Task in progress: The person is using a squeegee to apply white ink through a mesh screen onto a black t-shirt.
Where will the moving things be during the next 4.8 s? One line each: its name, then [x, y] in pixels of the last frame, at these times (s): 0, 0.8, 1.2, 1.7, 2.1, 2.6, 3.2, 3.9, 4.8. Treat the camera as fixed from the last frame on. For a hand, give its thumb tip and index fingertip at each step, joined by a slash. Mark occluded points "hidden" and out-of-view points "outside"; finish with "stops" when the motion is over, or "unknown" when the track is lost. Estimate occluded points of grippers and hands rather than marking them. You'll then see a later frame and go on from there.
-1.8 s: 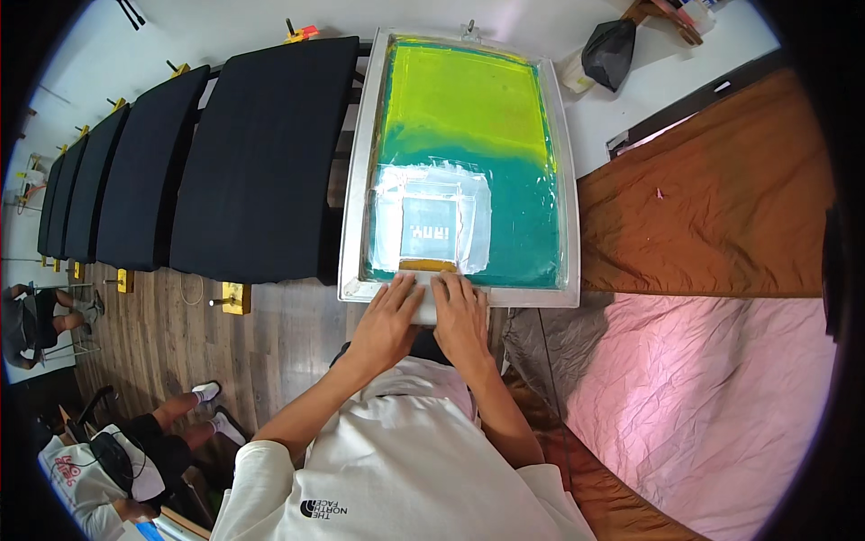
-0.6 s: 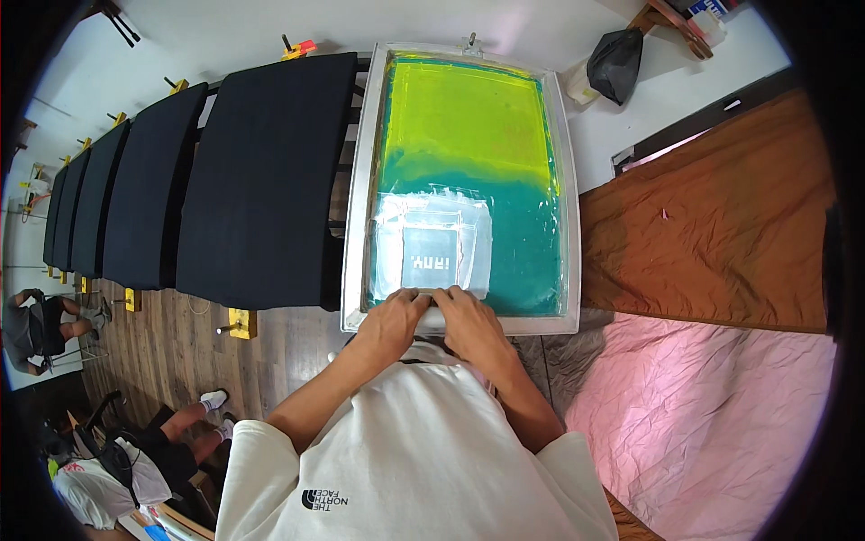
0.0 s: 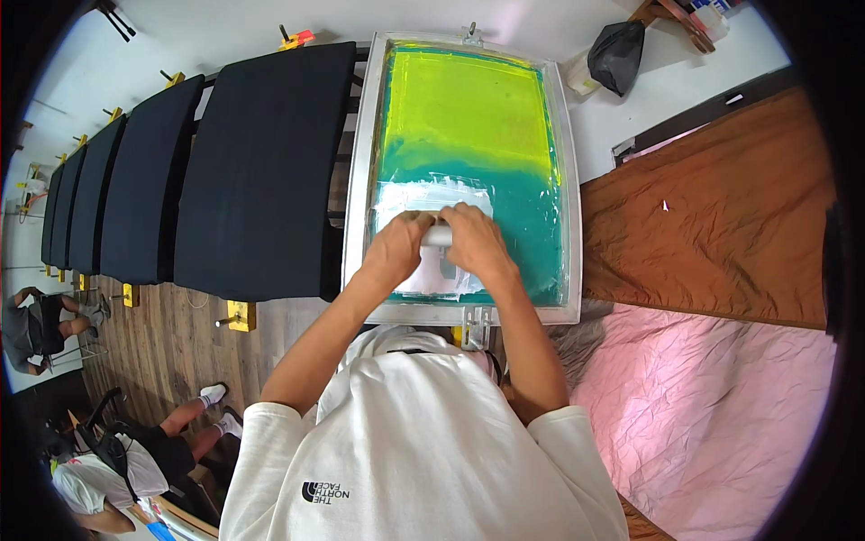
metal-handled squeegee: [437, 233] [432, 288] [437, 210] [436, 276] [436, 263] [438, 215] [438, 245] [440, 207] [434, 265]
left hand: [414, 239]/[429, 222] [406, 291]/[421, 276] [418, 220]/[428, 206] [408, 285]/[425, 268] [412, 275]/[432, 253] [416, 221]/[430, 207] [414, 252]/[424, 240] [415, 215]/[423, 206] [410, 275]/[414, 259]
right hand: [458, 243]/[444, 223] [452, 287]/[441, 271] [457, 227]/[450, 215] [459, 290]/[446, 270] [457, 275]/[447, 250] [458, 224]/[448, 206] [459, 257]/[447, 239] [460, 221]/[444, 203] [452, 281]/[444, 263]

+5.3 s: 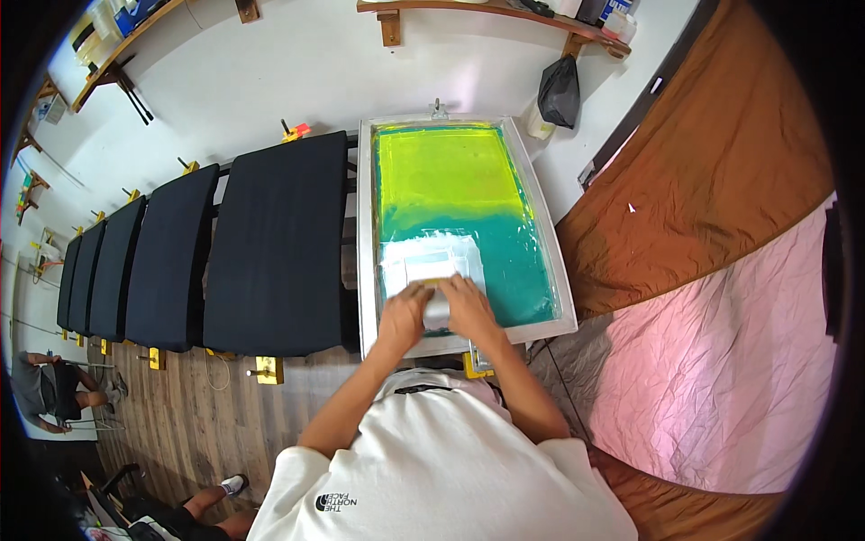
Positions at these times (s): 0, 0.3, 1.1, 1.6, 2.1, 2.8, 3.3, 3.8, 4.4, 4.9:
metal-handled squeegee: [435, 303] [440, 289] [452, 292] [451, 336] [439, 245] [444, 259] [443, 288] [441, 308] [437, 326] [435, 325]
left hand: [414, 313]/[430, 292] [419, 295]/[429, 286] [431, 305]/[433, 291] [428, 345]/[438, 324] [416, 253]/[423, 245] [423, 267]/[425, 262] [419, 295]/[423, 289] [415, 316]/[424, 305] [412, 336]/[427, 319] [410, 335]/[425, 318]
right hand: [454, 309]/[443, 289] [458, 298]/[447, 285] [470, 298]/[454, 283] [472, 341]/[452, 318] [456, 252]/[442, 242] [461, 270]/[446, 257] [463, 300]/[448, 286] [459, 313]/[450, 283] [489, 367]/[474, 382] [485, 372]/[475, 385]

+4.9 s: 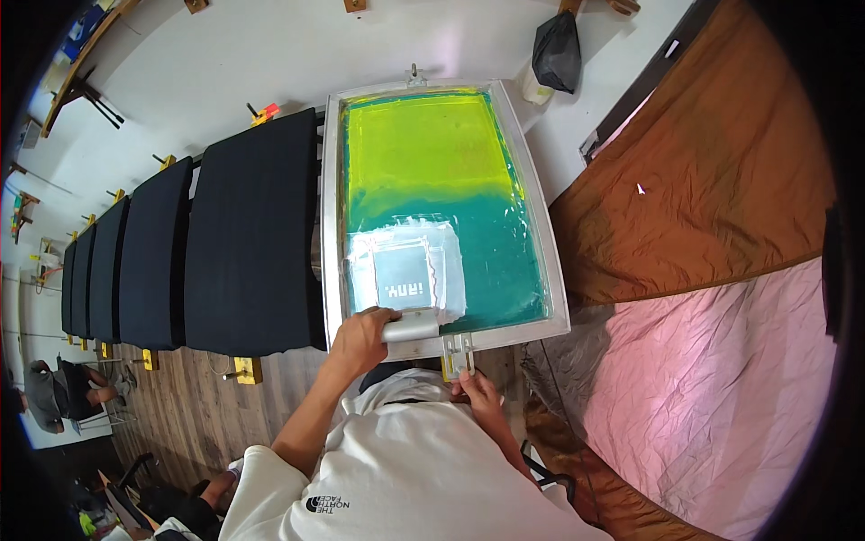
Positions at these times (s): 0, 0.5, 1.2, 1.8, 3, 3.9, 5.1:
metal-handled squeegee: [407, 325] [401, 324] [407, 333] [406, 334] [424, 323] stops
left hand: [379, 336]/[396, 317] [374, 336]/[391, 317] [381, 343]/[394, 319] [380, 344]/[394, 322] [397, 333]/[409, 316] stops
right hand: [463, 374]/[455, 383] [461, 373]/[450, 384] [463, 370]/[455, 384] [462, 369]/[456, 383] [482, 357]/[473, 370] [482, 352]/[469, 362] [480, 353]/[469, 362]

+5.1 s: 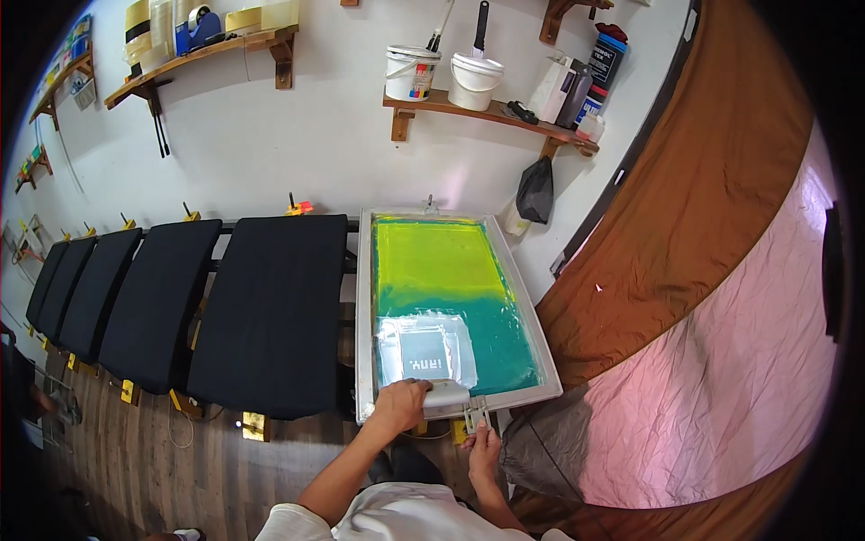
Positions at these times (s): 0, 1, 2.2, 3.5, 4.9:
metal-handled squeegee: [441, 394] [439, 394] [427, 379] [434, 396] [430, 384]
right hand: [484, 422]/[472, 433] [486, 425]/[472, 437] [445, 385]/[432, 378] [451, 400]/[437, 384] [446, 386]/[435, 374]

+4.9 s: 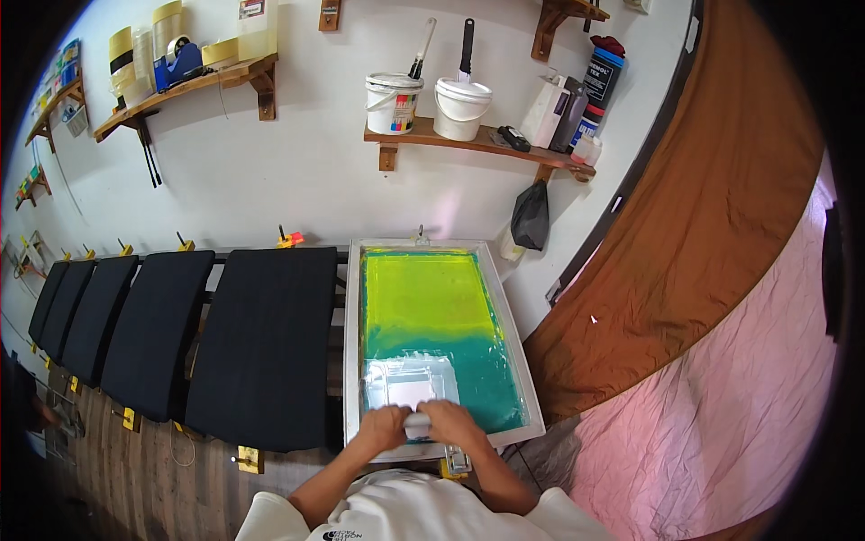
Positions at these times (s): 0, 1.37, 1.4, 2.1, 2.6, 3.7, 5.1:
metal-handled squeegee: [418, 423] [408, 395] [408, 391] [409, 392] [418, 388] [396, 385] [418, 394]
left hand: [398, 428]/[408, 414] [392, 409]/[404, 393] [390, 399]/[403, 383] [393, 400]/[404, 383] [405, 398]/[411, 384] [376, 392]/[386, 381] [399, 402]/[409, 388]
right hand: [433, 426]/[423, 414] [426, 405]/[415, 392] [424, 395]/[413, 383] [424, 397]/[413, 382] [436, 393]/[424, 382] [411, 391]/[402, 384] [433, 398]/[419, 382]

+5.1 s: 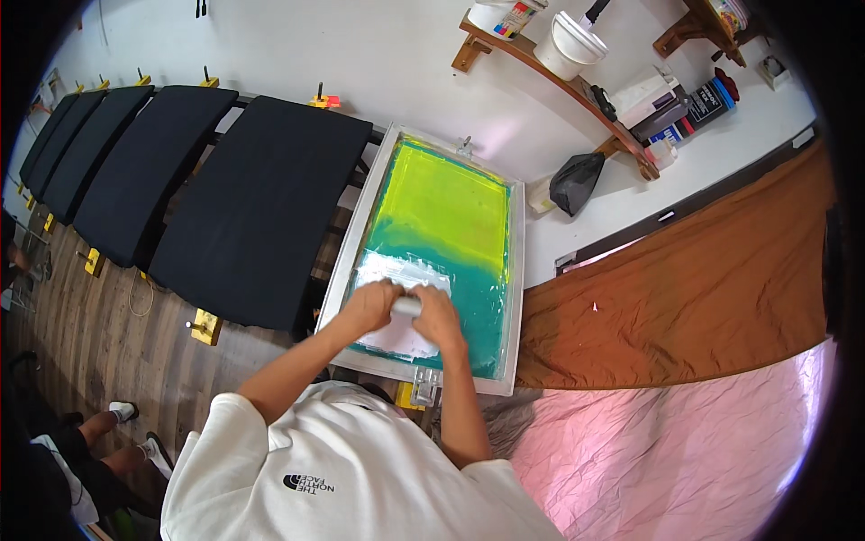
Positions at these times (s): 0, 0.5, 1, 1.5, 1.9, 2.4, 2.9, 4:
metal-handled squeegee: [407, 306] [415, 293] [401, 355] [406, 326] [411, 300] [402, 356] [398, 339] [404, 319]
left hand: [384, 307]/[400, 296] [395, 296]/[404, 287] [378, 359]/[393, 344] [382, 330]/[402, 316] [390, 302]/[402, 293] [379, 358]/[396, 342] [376, 343]/[397, 326] [383, 319]/[395, 312]
right hand: [421, 315]/[412, 293] [429, 306]/[421, 288] [418, 366]/[407, 346] [420, 338]/[410, 314] [427, 311]/[416, 293] [419, 369]/[407, 345] [413, 354]/[405, 324] [419, 326]/[411, 314]

